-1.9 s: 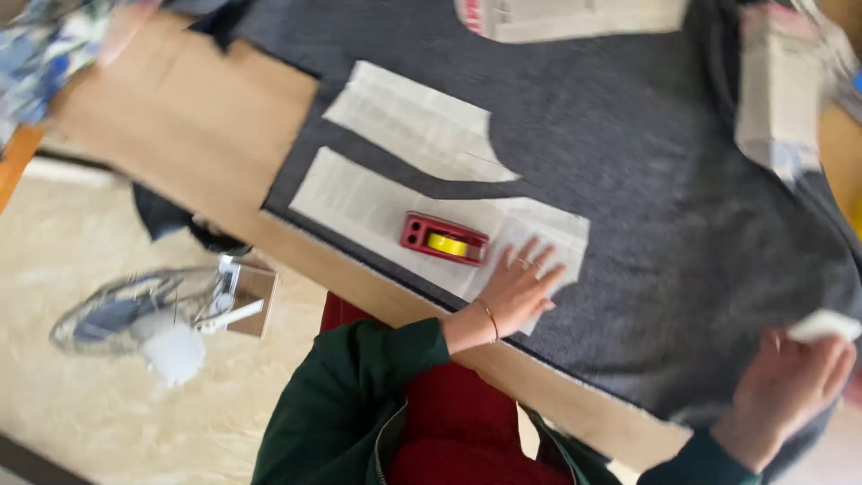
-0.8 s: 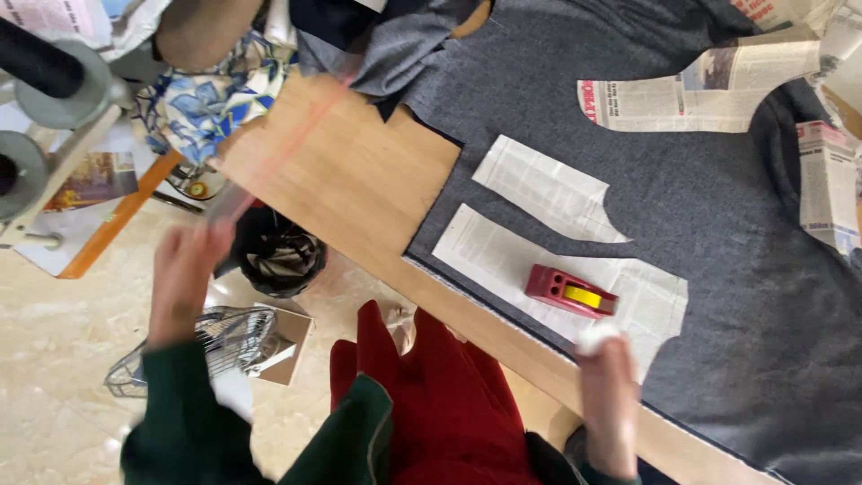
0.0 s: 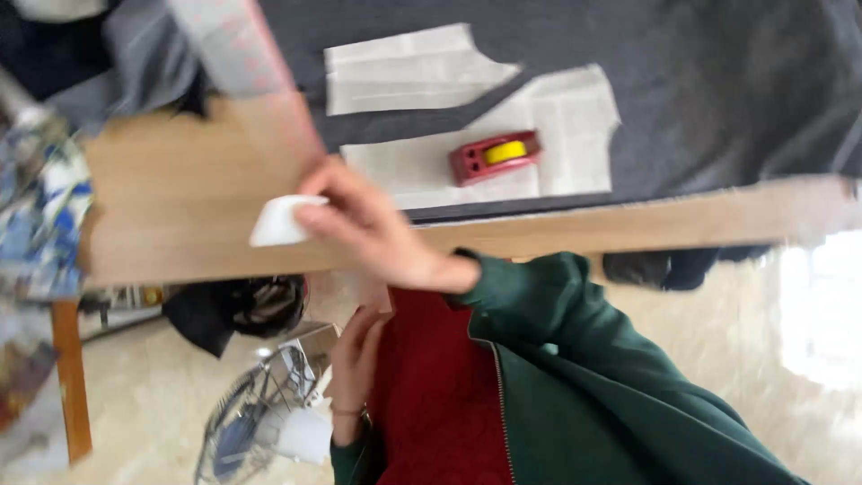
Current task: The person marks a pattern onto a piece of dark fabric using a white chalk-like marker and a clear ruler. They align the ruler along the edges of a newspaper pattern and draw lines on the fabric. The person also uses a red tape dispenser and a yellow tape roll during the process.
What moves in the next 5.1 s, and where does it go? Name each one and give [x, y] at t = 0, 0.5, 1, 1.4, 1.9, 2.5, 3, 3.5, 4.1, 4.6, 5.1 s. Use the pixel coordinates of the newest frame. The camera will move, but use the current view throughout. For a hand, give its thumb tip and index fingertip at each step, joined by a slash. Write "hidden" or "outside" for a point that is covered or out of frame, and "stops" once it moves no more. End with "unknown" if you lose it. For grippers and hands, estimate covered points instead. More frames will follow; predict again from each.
white tailor's chalk: [285, 221] [617, 274] [630, 257] [639, 251] [609, 255] [648, 230] [653, 226] [659, 220] [656, 103] [623, 47] [610, 59]
clear ruler with red markings: [299, 162] [623, 220] [639, 205] [639, 200] [623, 195] [644, 166] [646, 163] [647, 160] [632, 175] [633, 156] [631, 152]
left hand: [378, 327]/[383, 314] [563, 154]/[568, 105] [561, 157]/[572, 121] [575, 133]/[578, 115] [549, 155]/[546, 122] [576, 125]/[577, 75] [585, 128]/[575, 69] [587, 126]/[572, 64] [571, 124]/[581, 88] [568, 140]/[586, 99] [561, 141]/[585, 96]
right hand: [306, 210]/[305, 211] [623, 269]/[622, 273] [636, 252]/[633, 257] [647, 247]/[648, 257] [615, 253]/[621, 261] [657, 227]/[659, 237] [663, 224]/[663, 232] [670, 219]/[667, 228] [656, 107]/[661, 105] [625, 48]/[625, 56] [614, 60]/[614, 50]

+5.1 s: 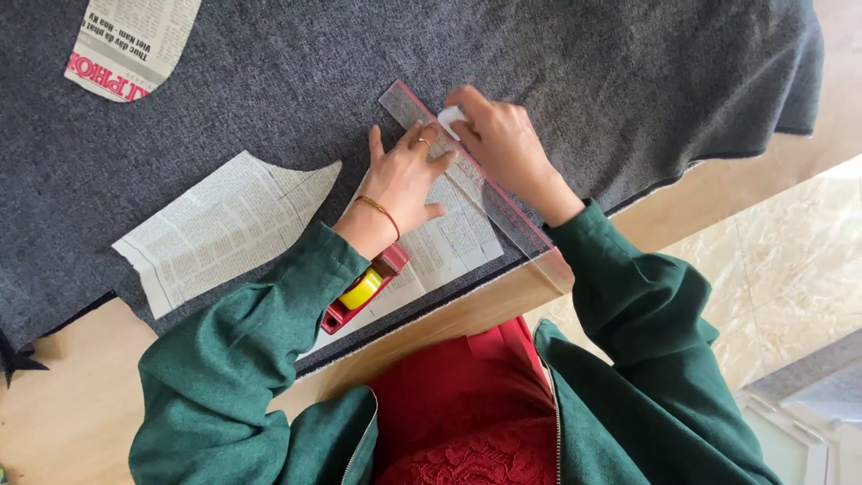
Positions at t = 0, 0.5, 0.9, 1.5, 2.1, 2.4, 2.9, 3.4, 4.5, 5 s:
white tailor's chalk: [453, 120] [444, 114] [488, 152] [552, 221] [601, 283] [597, 178] [515, 185] [500, 194] [505, 193] [495, 200]
clear ruler with red markings: [515, 225] [518, 224] [513, 225] [521, 230] [562, 207] [607, 165] [587, 163] stops
left hand: [441, 211]/[450, 150] [440, 211]/[450, 154] [452, 211]/[462, 174] [458, 222]/[470, 180] [502, 271]/[508, 210] [460, 224]/[469, 195] [460, 202]/[475, 174] [470, 220]/[479, 169] [475, 221]/[483, 168] [481, 223]/[483, 167]
right hand: [458, 119]/[453, 109] [456, 119]/[448, 108] [486, 154]/[484, 132] [556, 223]/[542, 210] [612, 280]/[612, 292] [610, 172]/[615, 189] [520, 193]/[527, 156] [500, 192]/[500, 179] [505, 201]/[515, 180] [502, 198]/[505, 188]

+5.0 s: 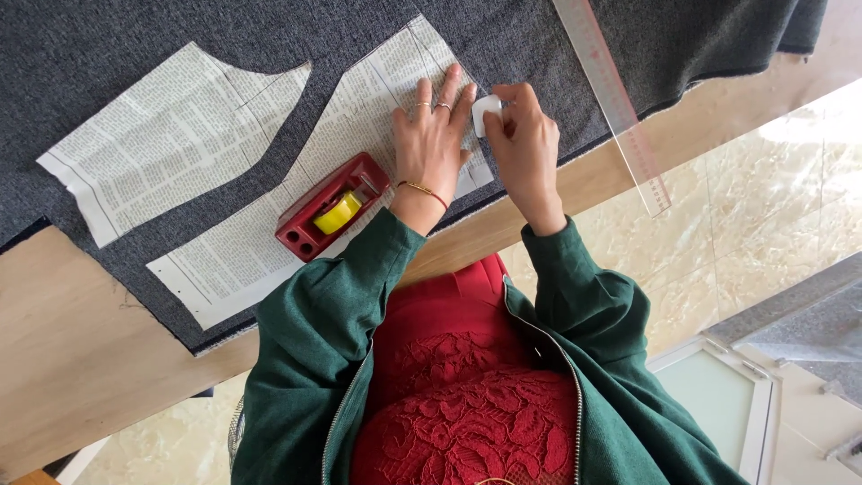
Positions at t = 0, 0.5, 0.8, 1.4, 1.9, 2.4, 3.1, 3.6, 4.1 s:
white tailor's chalk: [486, 115] [492, 148] [491, 136] [514, 171] [494, 160] [566, 222] [632, 154] [502, 126] [586, 56]
clear ruler with red markings: [598, 66] [598, 66] [598, 66] [598, 66] [598, 66] [598, 66] [598, 66] [598, 66] outside
left hand: [468, 149]/[472, 82] [471, 149]/[474, 83] [471, 154]/[472, 81] [482, 170]/[469, 79] [482, 176]/[471, 79] [488, 171]/[472, 76] [474, 318]/[470, 263] [412, 340]/[406, 291] [475, 144]/[438, 95]
right hand: [494, 113]/[498, 100] [498, 150]/[492, 137] [497, 137]/[495, 122] [520, 173]/[514, 157] [498, 164]/[497, 151] [574, 228]/[583, 200] [639, 147]/[653, 147] [503, 120]/[518, 116] [591, 48]/[608, 46]

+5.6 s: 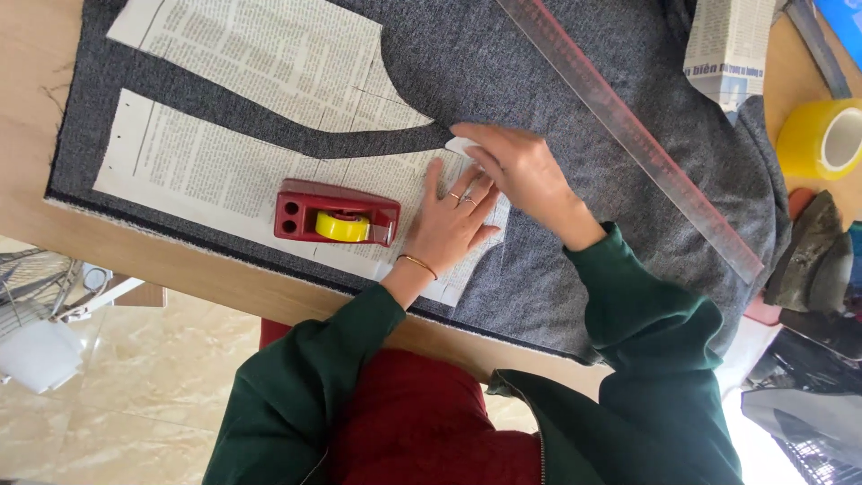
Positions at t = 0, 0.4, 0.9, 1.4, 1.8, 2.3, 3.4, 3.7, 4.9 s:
white tailor's chalk: [461, 145] [455, 146] [462, 128] [476, 153] [486, 156] [499, 160] [454, 147] [427, 108] [432, 159]
clear ruler with red markings: [613, 115] [613, 115] [613, 115] [613, 115] [613, 115] [613, 115] [613, 115] [613, 115] [353, 128]
left hand: [502, 225]/[500, 187] [504, 232]/[500, 191] [507, 236]/[503, 182] [505, 237]/[505, 186] [503, 232]/[505, 185] [501, 232]/[510, 184] [501, 234]/[505, 193] [504, 233]/[508, 191] [199, 262]/[202, 239]
right hand: [466, 148]/[452, 128] [468, 150]/[450, 142] [466, 130]/[463, 116] [485, 153]/[471, 143] [530, 164]/[515, 164] [516, 159]/[499, 158] [466, 150]/[458, 151] [443, 115]/[447, 97] [424, 160]/[442, 159]

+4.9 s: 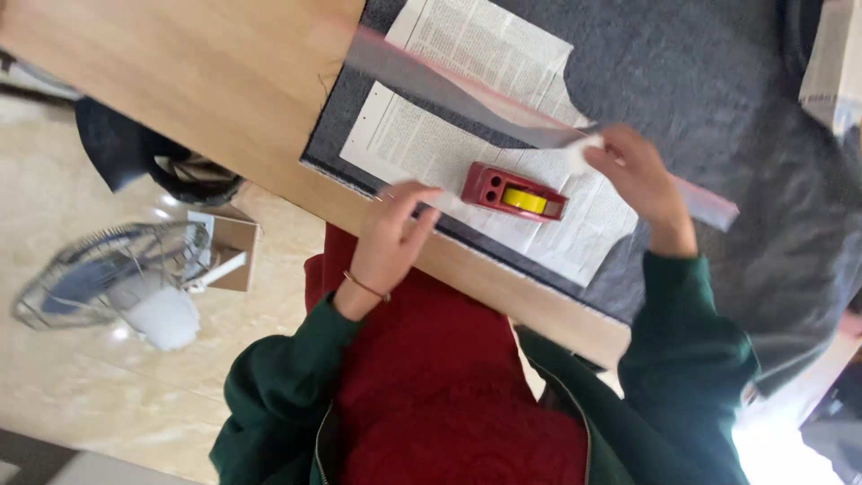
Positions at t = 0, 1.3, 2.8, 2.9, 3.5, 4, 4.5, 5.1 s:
white tailor's chalk: [582, 154] [599, 204] hidden hidden hidden hidden hidden [599, 226]
clear ruler with red markings: [525, 124] [492, 129] [460, 140] [461, 141] [478, 143] [485, 163] stops
red tape dispenser with yellow tape: [513, 194] [512, 187] [555, 201] stops
left hand: [437, 211]/[444, 193] [434, 180]/[438, 134] [411, 174]/[414, 137] [412, 175]/[412, 138] [409, 174]/[407, 143] [408, 187]/[402, 150] [405, 181]/[427, 132] [406, 174]/[425, 138]
right hand: [584, 152]/[594, 153] [488, 211]/[513, 163] [578, 192]/[589, 167] [579, 195]/[586, 168] [597, 186]/[584, 153] [603, 195]/[588, 165] [605, 179]/[603, 169] [592, 232]/[611, 231]

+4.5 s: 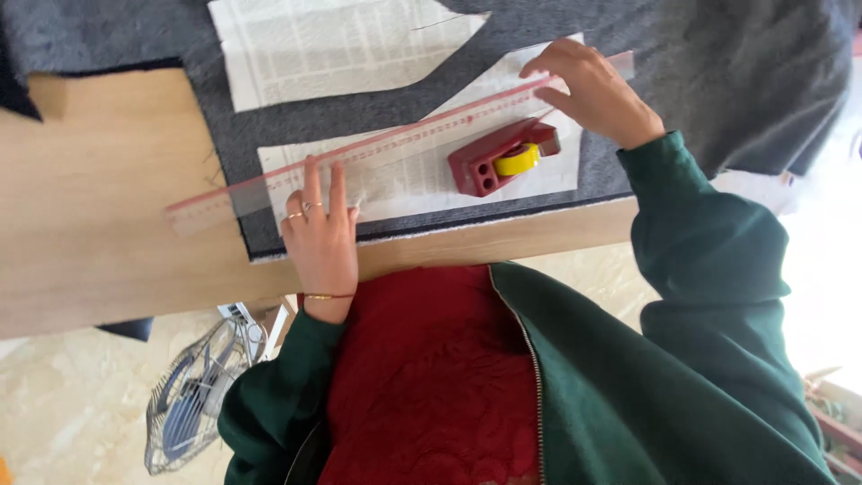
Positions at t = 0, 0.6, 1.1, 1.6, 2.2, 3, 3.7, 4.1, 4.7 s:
white tailor's chalk: hidden [557, 125] [589, 72] [518, 43] [498, 61] [473, 85] [457, 97] [449, 101] [437, 109]
clear ruler with red markings: [407, 140] [408, 139] [394, 152] [359, 165] stops
left hand: [352, 212]/[337, 165] [348, 207]/[340, 169] [366, 206]/[347, 176] [579, 113]/[533, 76] [575, 112]/[524, 84] [575, 113]/[516, 87] [564, 111]/[502, 94] [563, 111]/[502, 93] [529, 124]/[474, 112]
right hand: [534, 83]/[526, 75] [552, 136]/[570, 123] [592, 69]/[591, 66] [514, 45]/[512, 44] [498, 66]/[479, 72] [486, 73]/[468, 81] [468, 84]/[456, 98] [445, 113]/[455, 114] [440, 105]/[439, 101]

